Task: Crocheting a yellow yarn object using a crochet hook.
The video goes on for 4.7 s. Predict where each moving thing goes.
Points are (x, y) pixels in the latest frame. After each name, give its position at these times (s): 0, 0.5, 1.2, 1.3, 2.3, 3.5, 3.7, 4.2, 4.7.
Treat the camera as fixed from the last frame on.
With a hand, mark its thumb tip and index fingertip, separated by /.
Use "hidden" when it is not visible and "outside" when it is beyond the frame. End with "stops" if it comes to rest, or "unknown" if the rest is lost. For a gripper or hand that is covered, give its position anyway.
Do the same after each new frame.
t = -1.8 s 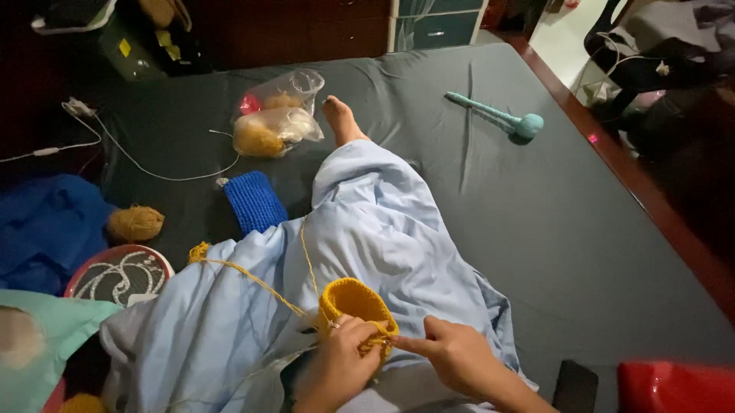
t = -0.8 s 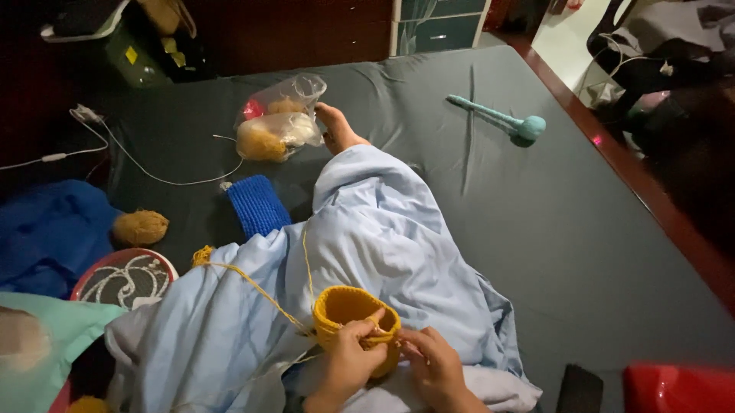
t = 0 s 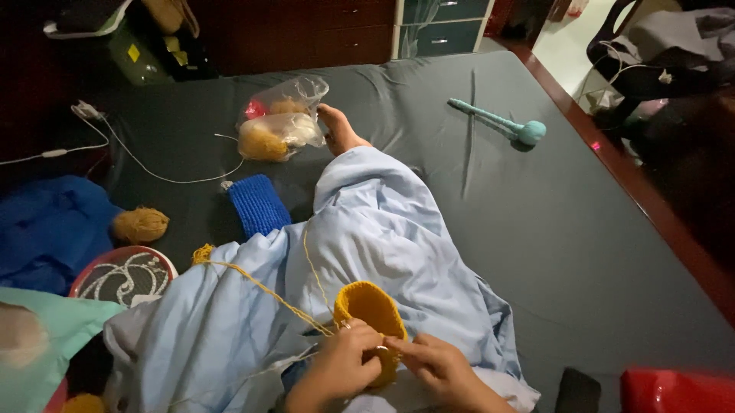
crochet hook: (389, 348) (400, 348) (404, 338) (407, 339) (414, 352) (400, 337) (398, 338) (396, 339) (390, 323)
left hand: (376, 359)/(377, 356) (384, 358)/(380, 360) (387, 352)/(397, 317) (386, 352)/(375, 347) (391, 368)/(415, 328) (379, 355)/(367, 353) (379, 354)/(388, 342) (372, 354)/(391, 324) (389, 337)/(378, 307)
right hand: (410, 361)/(389, 341) (411, 360)/(395, 343) (411, 342)/(412, 337) (421, 343)/(411, 336) (419, 352)/(425, 354) (412, 346)/(397, 337) (416, 346)/(398, 339) (433, 343)/(399, 342) (397, 334)/(396, 333)

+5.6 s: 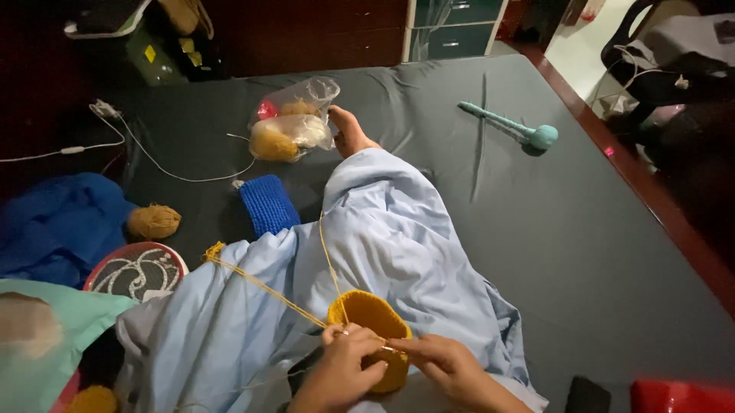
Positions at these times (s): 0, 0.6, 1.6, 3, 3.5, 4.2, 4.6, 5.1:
yellow crocheted pouch: (371, 333) (382, 326) (386, 334) (368, 341) (367, 341) (365, 315) (363, 315) (362, 329)
crochet hook: (396, 351) (401, 338) (418, 349) (405, 330) (394, 337) (407, 333) (401, 327) (404, 337)
left hand: (382, 364)/(385, 361) (406, 356)/(386, 313) (396, 367)/(414, 347) (378, 351)/(369, 344) (380, 353)/(393, 329) (384, 338)/(397, 311) (397, 330)/(388, 300) (382, 343)/(385, 303)
right hand: (414, 357)/(391, 342) (412, 356)/(403, 345) (445, 343)/(427, 346) (417, 339)/(405, 330) (413, 344)/(394, 337) (440, 350)/(398, 331) (409, 340)/(403, 336) (426, 341)/(408, 340)

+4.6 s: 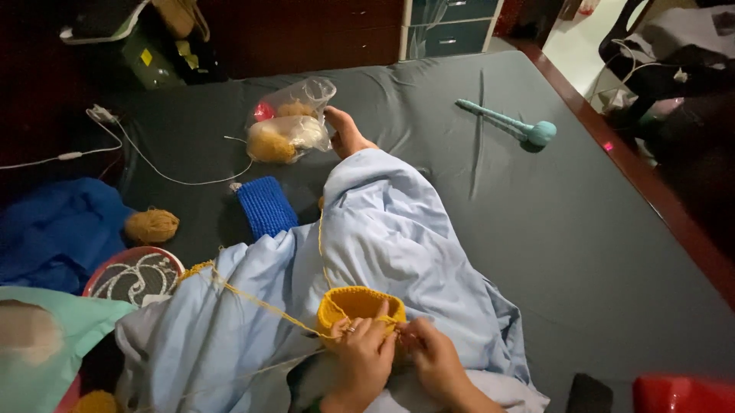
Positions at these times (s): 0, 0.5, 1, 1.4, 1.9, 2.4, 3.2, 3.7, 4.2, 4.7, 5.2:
yellow crocheted pouch: (362, 317) (361, 331) (369, 330) (366, 322) (377, 339) (379, 342) (355, 358) (359, 323) (365, 319) (374, 334) (374, 331)
crochet hook: (401, 328) (403, 339) (397, 344) (401, 338) (410, 341) (418, 350) (386, 354) (397, 334) (398, 322) (413, 340) (397, 340)
left hand: (397, 332)/(387, 302) (381, 345)/(384, 304) (381, 357)/(400, 339) (395, 353)/(378, 309) (382, 360)/(401, 308) (377, 367)/(415, 332) (370, 373)/(382, 334) (380, 340)/(391, 311) (398, 335)/(380, 302) (382, 346)/(397, 322) (387, 355)/(394, 342)
right hand: (409, 341)/(403, 337) (425, 342)/(407, 341) (415, 357)/(394, 337) (407, 353)/(406, 348) (428, 344)/(417, 340) (434, 347)/(430, 350) (407, 359)/(391, 350) (435, 341)/(397, 334) (405, 335)/(409, 332) (437, 342)/(422, 344) (419, 351)/(399, 335)

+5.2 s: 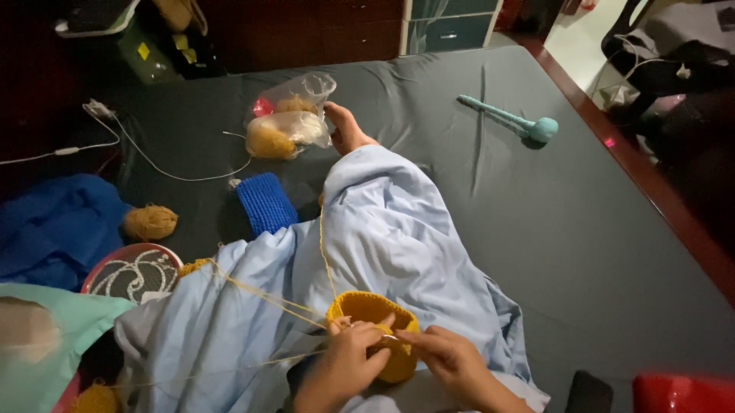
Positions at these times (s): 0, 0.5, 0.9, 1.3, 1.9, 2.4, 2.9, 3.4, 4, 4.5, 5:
yellow crocheted pouch: (374, 329) (372, 324) (386, 340) (386, 343) (389, 342) (358, 334) (357, 321) (366, 317) (378, 329) (381, 323) (387, 340)
crochet hook: (397, 338) (397, 336) (411, 336) (413, 345) (392, 337) (384, 336) (393, 328) (396, 328) (417, 342) (403, 323) (405, 335)
left hand: (387, 353)/(394, 340) (385, 348)/(381, 299) (383, 358)/(382, 347) (380, 364)/(416, 337) (378, 353)/(381, 346) (369, 348)/(370, 340) (379, 337)/(387, 303) (394, 335)/(384, 297) (383, 352)/(377, 354) (399, 346)/(384, 308) (380, 357)/(377, 353)
right hand: (419, 349)/(399, 333) (411, 349)/(402, 342) (434, 338)/(419, 335) (441, 342)/(421, 344) (415, 344)/(397, 335) (410, 334)/(388, 335) (432, 338)/(394, 329) (406, 336)/(403, 333) (423, 346)/(409, 328) (416, 342)/(407, 331) (423, 338)/(411, 333)

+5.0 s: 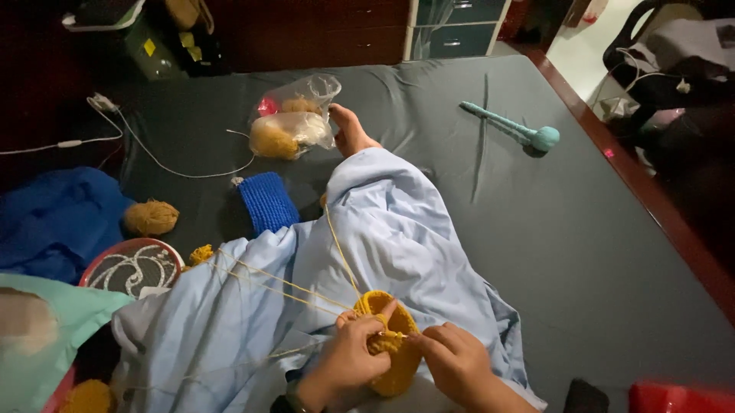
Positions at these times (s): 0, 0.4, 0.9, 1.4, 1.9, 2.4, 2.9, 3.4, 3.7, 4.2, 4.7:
yellow crocheted pouch: (388, 341) (388, 343) (391, 346) (363, 333) (363, 331) (363, 322) (365, 318) (377, 327) (380, 325) (387, 333) (390, 346)
crochet hook: (407, 336) (413, 339) (428, 350) (378, 346) (389, 338) (394, 331) (388, 329) (418, 344) (401, 336) (405, 333) (414, 337)
left hand: (381, 357)/(379, 353) (377, 362)/(395, 342) (385, 373)/(417, 349) (369, 365)/(376, 310) (376, 349)/(386, 326) (383, 339)/(394, 306) (385, 341)/(377, 342) (383, 353)/(382, 353) (391, 352)/(388, 316) (389, 350)/(397, 311) (377, 365)/(410, 314)
right hand: (424, 339)/(413, 334) (433, 349)/(419, 341) (437, 349)/(439, 353) (401, 352)/(382, 342) (412, 338)/(393, 336) (435, 345)/(396, 333) (406, 340)/(402, 339) (425, 350)/(409, 327) (424, 349)/(403, 334) (421, 341)/(414, 333) (437, 338)/(418, 337)

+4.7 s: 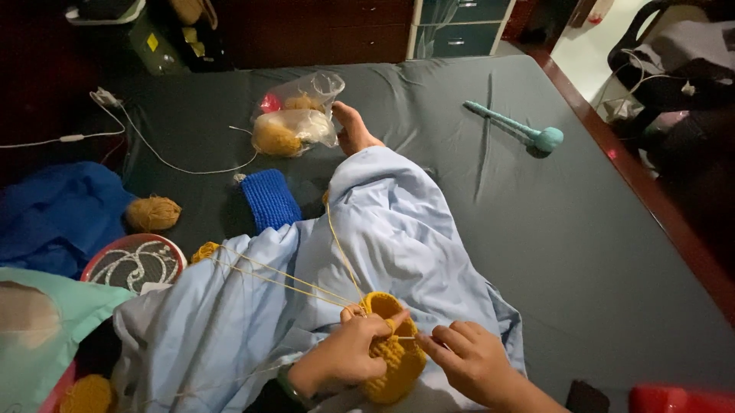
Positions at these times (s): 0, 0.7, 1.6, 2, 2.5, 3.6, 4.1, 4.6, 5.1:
yellow crocheted pouch: (392, 345) (389, 351) (372, 329) (370, 306) (378, 330) (393, 330) (392, 343) stops
crochet hook: (416, 337) (395, 341) (401, 329) (402, 325) (413, 335) (405, 333) (414, 334) (425, 346) (394, 335)
left hand: (379, 364)/(412, 314) (380, 362)/(414, 327) (380, 342)/(386, 332) (394, 332)/(386, 296) (379, 344)/(387, 337) (390, 348)/(392, 297) (385, 350)/(383, 347) (386, 364)/(383, 361) (383, 355)/(394, 345)
right hand: (439, 339)/(420, 337) (416, 346)/(396, 337) (440, 343)/(399, 330) (405, 329)/(406, 328) (429, 339)/(420, 338) (415, 344)/(410, 336) (438, 337)/(423, 331) (463, 337)/(438, 342) (426, 343)/(397, 328)

